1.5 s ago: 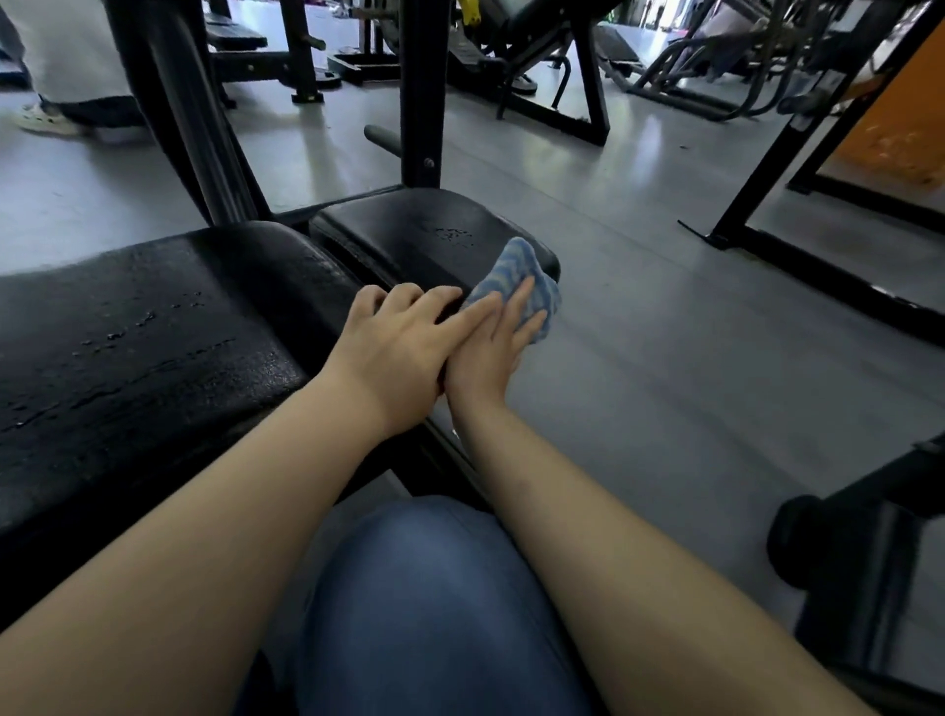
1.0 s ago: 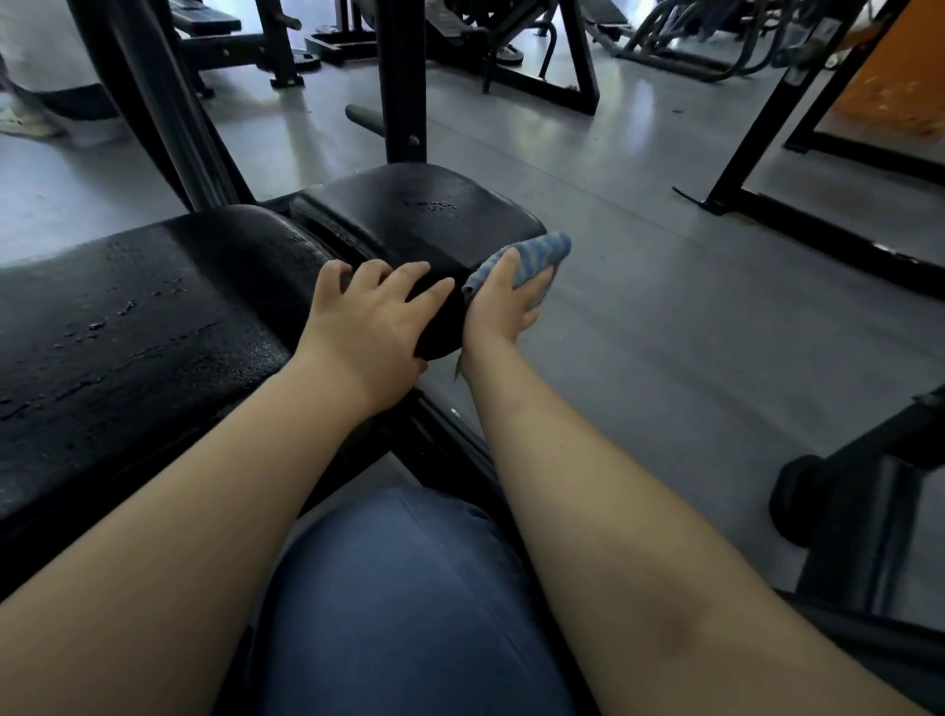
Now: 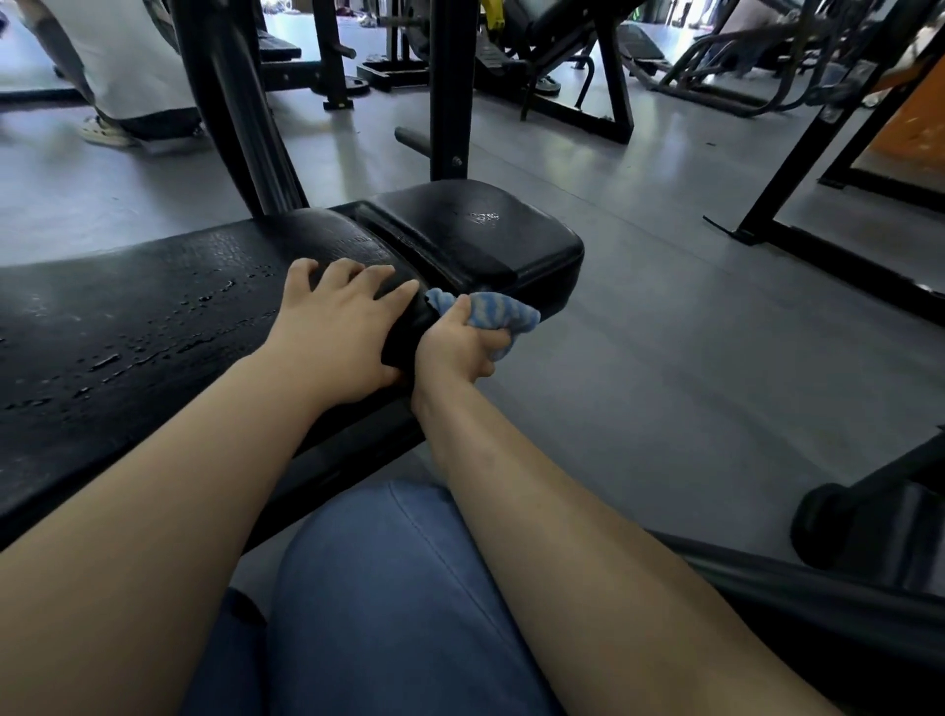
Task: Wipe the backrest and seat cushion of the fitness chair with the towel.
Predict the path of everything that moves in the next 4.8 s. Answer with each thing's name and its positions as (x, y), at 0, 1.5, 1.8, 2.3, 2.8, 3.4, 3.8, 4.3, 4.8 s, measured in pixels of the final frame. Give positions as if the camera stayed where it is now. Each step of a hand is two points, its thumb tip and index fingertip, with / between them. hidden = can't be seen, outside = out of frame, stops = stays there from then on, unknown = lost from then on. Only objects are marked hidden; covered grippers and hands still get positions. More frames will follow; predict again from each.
blue striped towel: (487, 313) (491, 254) (495, 211) (484, 248) (448, 193) (501, 215) (511, 221) (453, 182) (445, 229)
left hand: (412, 360)/(419, 265) (428, 264)/(413, 248) (430, 263)/(413, 251) (441, 260)/(417, 247) (435, 272)/(420, 246) (434, 272)/(420, 245) (434, 271)/(420, 244) (435, 271)/(422, 246) (432, 279)/(414, 256)
right hand: (465, 298)/(499, 331) (456, 275)/(451, 236) (472, 215)/(482, 194) (461, 261)/(447, 225) (407, 203)/(407, 182) (504, 160)/(498, 161) (468, 243)/(485, 209) (404, 191)/(412, 175) (419, 258)/(400, 233)

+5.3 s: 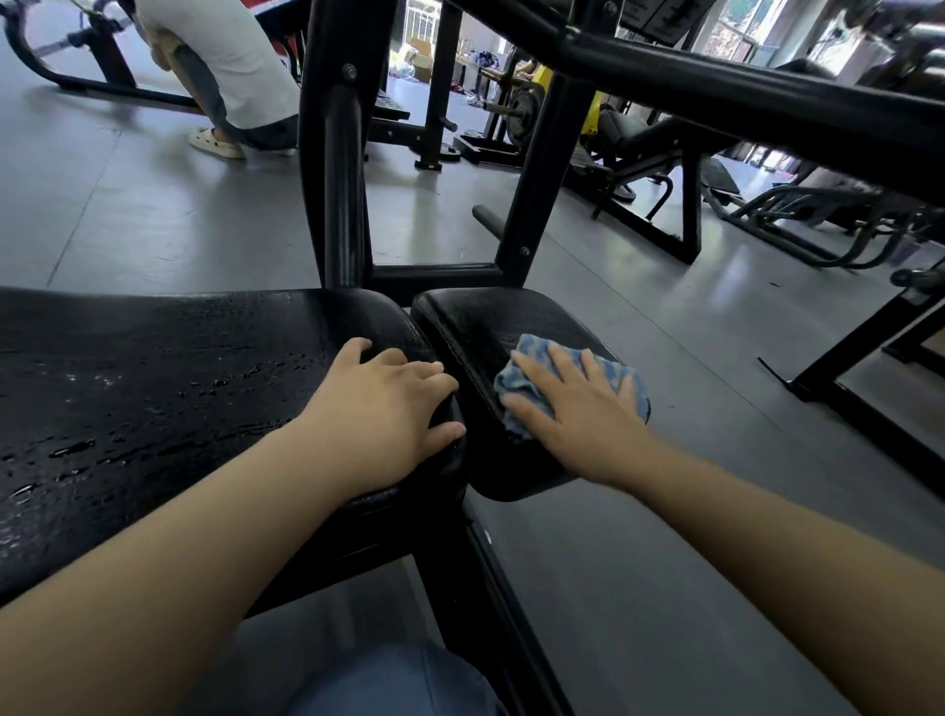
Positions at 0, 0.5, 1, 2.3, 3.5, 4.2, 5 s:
blue striped towel: (571, 384) (520, 302) (565, 341) (340, 340) (43, 525) (228, 401) (257, 377)
left hand: (473, 418)/(467, 369) (475, 417)/(469, 370) (467, 418)/(458, 383) (192, 591)/(244, 447) outside (309, 416)/(317, 356) (316, 396)/(333, 345)
right hand: (503, 393)/(511, 346) (455, 297)/(477, 274) (542, 344)/(551, 317) (272, 340)/(272, 300) outside (352, 386)/(335, 366) (413, 396)/(405, 338)

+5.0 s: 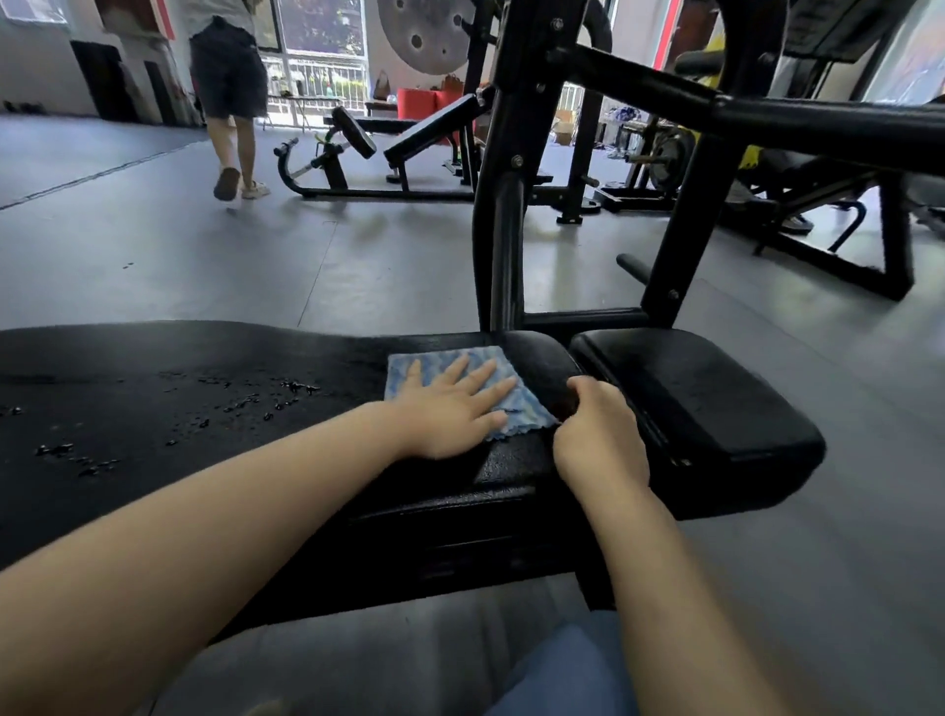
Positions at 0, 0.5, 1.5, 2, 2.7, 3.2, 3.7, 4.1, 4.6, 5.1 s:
blue striped towel: (464, 393) (522, 366) (516, 441) (521, 442) (316, 491) outside outside outside outside outside
left hand: (505, 409)/(515, 372) (574, 387)/(577, 356) (548, 478)/(579, 435) (580, 504)/(592, 423) (361, 545)/(395, 463) outside/(13, 519) outside (1, 521)/(40, 465) outside (37, 561)/(62, 484)
right hand: (581, 413)/(573, 368) (597, 409)/(592, 379) (610, 489)/(610, 460) (620, 491)/(609, 458) (395, 513)/(357, 463) (96, 612)/(96, 530) (108, 595)/(88, 529) (135, 532)/(121, 498) (148, 533)/(126, 491) (179, 517)/(167, 487)

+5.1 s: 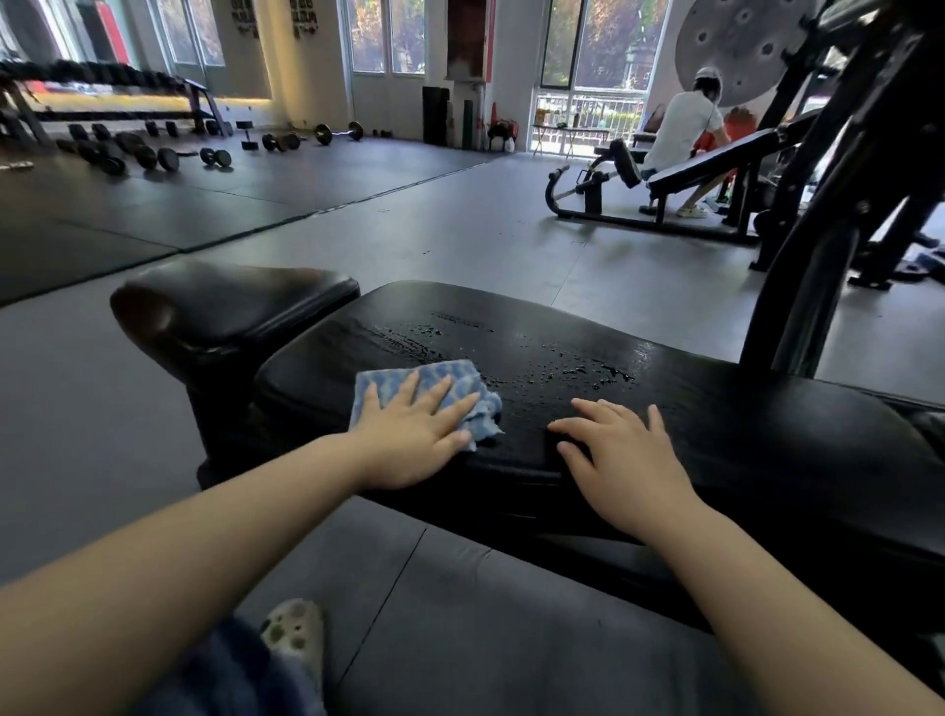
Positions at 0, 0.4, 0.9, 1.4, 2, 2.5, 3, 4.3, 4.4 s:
blue striped towel: (425, 403) (547, 427) (573, 447) (687, 443) (654, 364) (651, 428) (659, 382) (515, 402) (513, 404)
left hand: (468, 427)/(477, 386) (592, 462)/(605, 410) (538, 401)/(580, 359) (572, 471)/(593, 416) (585, 485)/(590, 417) (580, 480)/(584, 415) (582, 476)/(582, 383) (432, 447)/(436, 387) (432, 446)/(435, 388)
right hand: (557, 434)/(541, 412) (627, 421)/(610, 407) (553, 423)/(560, 409) (669, 432)/(667, 398) (592, 365)/(615, 334) (630, 440)/(615, 391) (606, 385)/(613, 354) (465, 422)/(458, 378) (476, 426)/(468, 379)

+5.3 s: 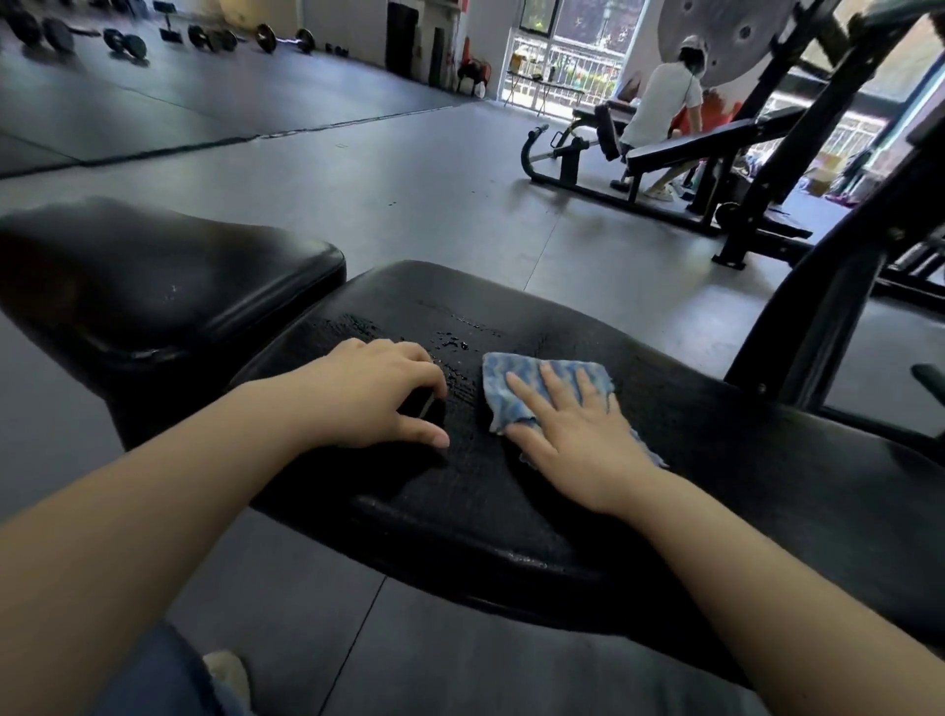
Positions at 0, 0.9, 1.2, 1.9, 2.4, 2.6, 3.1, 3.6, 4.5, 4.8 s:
blue striped towel: (558, 403) (855, 555) (742, 502) (837, 483) (646, 458) (763, 433) (615, 361) (691, 462) (434, 449) (479, 487)
left hand: (454, 448)/(452, 400) (669, 617)/(652, 510) (659, 635)/(633, 493) (569, 562)/(586, 471) (557, 548)/(559, 425) (557, 544)/(557, 451) (560, 541)/(564, 444) (524, 543)/(537, 452) (334, 474)/(354, 395) (290, 417)/(305, 381)
right hand: (505, 418)/(505, 366) outside (669, 499)/(698, 446) (770, 461)/(798, 437) (611, 470)/(606, 414) (730, 439)/(742, 403) (573, 361)/(583, 330) (665, 487)/(654, 423) (372, 499)/(378, 413) (424, 536)/(436, 484)

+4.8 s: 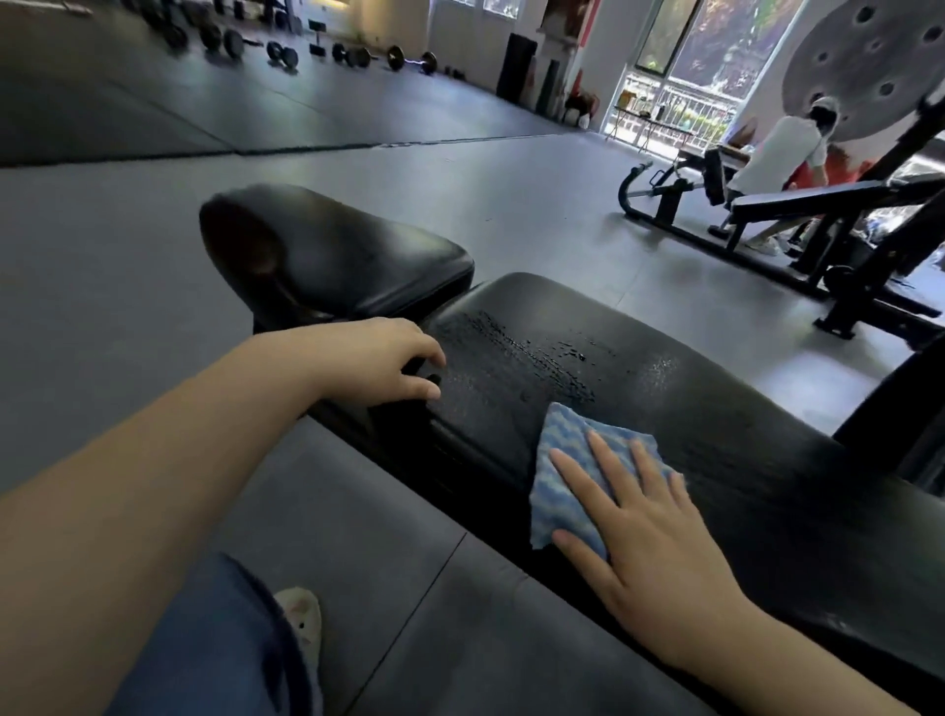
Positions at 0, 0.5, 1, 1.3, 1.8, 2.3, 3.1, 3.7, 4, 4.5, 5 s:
blue striped towel: (598, 481) (435, 357) (474, 342) (528, 302) (529, 304) (486, 398) (619, 413) (568, 402) (608, 360) (510, 304) (554, 318)
left hand: (443, 386)/(451, 360) (382, 325)/(388, 292) (499, 356)/(508, 324) (556, 315)/(555, 291) (550, 325)/(556, 299) (493, 440)/(541, 405) (637, 453)/(669, 426) (576, 442)/(618, 416) (623, 389)/(646, 365) (526, 326)/(540, 302) (574, 350)/(592, 323)
right hand: (550, 511)/(550, 473) (365, 378)/(382, 328) (583, 412)/(581, 382) (588, 401)/(579, 380) (593, 402)/(582, 382) (612, 449)/(612, 436) (677, 436)/(680, 415) (662, 437)/(665, 418) (664, 427)/(662, 418) (658, 426)/(660, 412) (649, 414)/(656, 403)

